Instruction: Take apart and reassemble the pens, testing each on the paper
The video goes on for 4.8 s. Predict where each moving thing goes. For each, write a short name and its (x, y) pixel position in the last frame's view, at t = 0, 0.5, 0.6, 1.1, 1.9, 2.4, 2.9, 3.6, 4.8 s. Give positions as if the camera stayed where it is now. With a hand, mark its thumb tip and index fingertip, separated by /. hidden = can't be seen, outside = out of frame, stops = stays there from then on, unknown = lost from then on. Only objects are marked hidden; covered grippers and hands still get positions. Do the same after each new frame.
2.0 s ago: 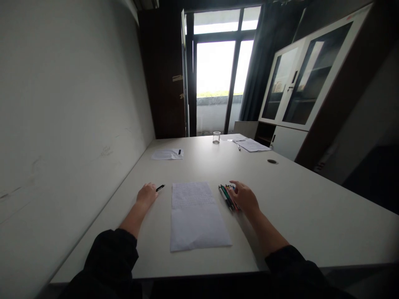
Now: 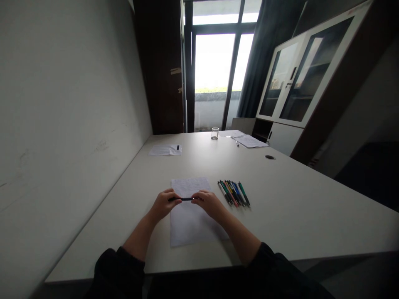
black click pen barrel: (185, 199) (184, 198) (181, 194) (177, 189) (170, 187) (168, 187) (170, 187) (183, 193) (185, 198)
left hand: (182, 201)/(182, 201) (180, 198)/(179, 195) (177, 192)/(174, 187) (178, 188)/(167, 176) (169, 185)/(159, 174) (167, 183)/(158, 174) (169, 185)/(158, 175) (181, 194)/(179, 190) (178, 202)/(184, 205)
right hand: (193, 201)/(192, 199) (193, 199)/(193, 201) (194, 198)/(194, 202) (187, 203)/(188, 208) (187, 210)/(185, 207) (188, 212)/(185, 209) (187, 208)/(185, 206) (195, 195)/(195, 203) (195, 199)/(190, 199)

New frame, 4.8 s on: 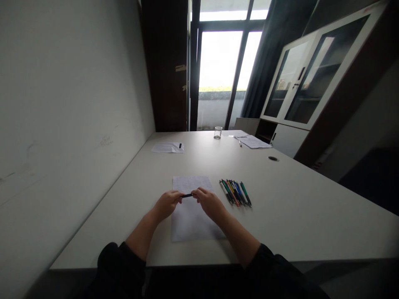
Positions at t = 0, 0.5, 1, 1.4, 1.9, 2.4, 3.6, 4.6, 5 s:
black click pen barrel: (186, 195) (187, 196) (188, 196) (188, 196) (188, 197) (187, 197) (176, 190) (182, 196) (182, 194)
left hand: (179, 198)/(185, 202) (183, 199)/(188, 197) (184, 199)/(186, 199) (184, 199)/(186, 199) (184, 199)/(186, 200) (183, 199)/(185, 199) (172, 195)/(180, 189) (178, 199)/(185, 196) (177, 198)/(187, 193)
right hand: (196, 197)/(191, 196) (194, 197)/(192, 197) (193, 198)/(193, 196) (193, 198)/(194, 197) (192, 200)/(193, 195) (195, 198)/(193, 197) (188, 206)/(182, 208) (190, 197)/(189, 197) (192, 195)/(191, 196)

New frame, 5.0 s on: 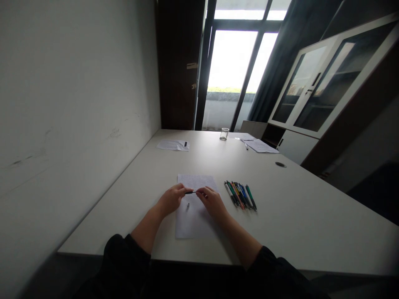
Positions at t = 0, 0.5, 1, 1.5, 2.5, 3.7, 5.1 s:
thin ink refill: (194, 192) (195, 191) (194, 190) (191, 187) (196, 192) (204, 189) (195, 207)
left hand: (183, 195)/(193, 191) (179, 196)/(192, 191) (177, 196)/(191, 191) (176, 194)/(188, 188) (180, 195)/(192, 192) (178, 192)/(189, 189) (190, 199)/(194, 198)
right hand: (198, 193)/(197, 194) (200, 191)/(199, 193) (203, 189)/(202, 190) (198, 205)/(196, 206) (201, 196)/(201, 194) (214, 191)/(212, 191) (203, 203)/(200, 197)

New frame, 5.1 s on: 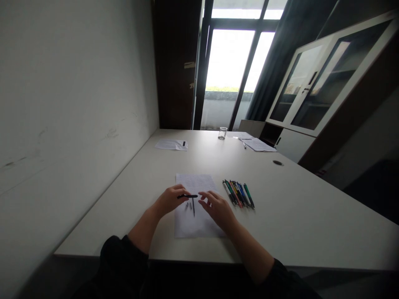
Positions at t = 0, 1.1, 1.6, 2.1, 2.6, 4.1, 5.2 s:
black click pen barrel: (188, 196) (196, 193) (198, 191) (193, 194) (191, 196) (188, 190) (195, 194)
black pen grip sleeve: hidden hidden hidden hidden (201, 198) (207, 202) (206, 205)
left hand: (189, 199)/(192, 197) (189, 194)/(189, 186) (187, 191)/(189, 188) (190, 197)/(190, 187) (190, 198)/(192, 195) (185, 191)/(187, 189) (190, 195)/(192, 194)
right hand: (202, 202)/(198, 196) (200, 204)/(199, 203) (201, 202)/(200, 201) (203, 200)/(203, 199) (202, 200)/(199, 196) (208, 206)/(207, 204) (205, 201)/(202, 194)

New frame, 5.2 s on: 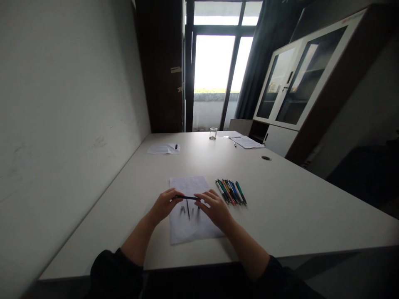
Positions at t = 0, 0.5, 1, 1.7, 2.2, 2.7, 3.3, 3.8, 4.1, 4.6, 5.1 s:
black click pen barrel: (188, 198) (188, 198) (189, 194) (210, 202) (209, 209) (209, 209) (209, 208) (210, 210) (209, 209) (214, 200) (185, 191)
left hand: (182, 199)/(184, 198) (183, 200)/(185, 198) (178, 195)/(180, 194) (172, 198)/(174, 192) (171, 199)/(173, 192) (171, 199)/(173, 193) (171, 200)/(173, 193) (171, 199)/(173, 193) (171, 200)/(173, 193) (171, 199)/(173, 192) (177, 196)/(179, 186)
right hand: (197, 203)/(194, 196) (198, 202)/(195, 198) (204, 196)/(202, 193) (217, 212)/(212, 207) (213, 227)/(209, 219) (215, 226)/(210, 220) (215, 225)/(211, 220) (219, 223)/(210, 220) (218, 226)/(210, 224) (220, 206)/(216, 204) (200, 188)/(199, 187)

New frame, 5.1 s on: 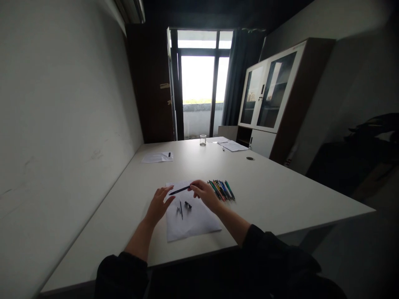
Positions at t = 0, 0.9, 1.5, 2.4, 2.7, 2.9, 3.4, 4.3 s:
black pen grip sleeve: (188, 205) (188, 205) (189, 203) (188, 190) (188, 191) (187, 192) (185, 195) (183, 191)
left hand: (173, 196)/(174, 188) (170, 198)/(174, 196) (171, 199)/(174, 197) (171, 199)/(175, 197) (171, 199)/(175, 197) (172, 199)/(175, 197) (174, 200)/(178, 197) (172, 199)/(179, 193)
right hand: (193, 186)/(192, 186) (188, 203)/(184, 200) (190, 204)/(186, 200) (192, 191)/(192, 188) (191, 193)/(190, 190) (190, 193)/(190, 190) (186, 197)/(185, 195) (187, 205)/(187, 204)

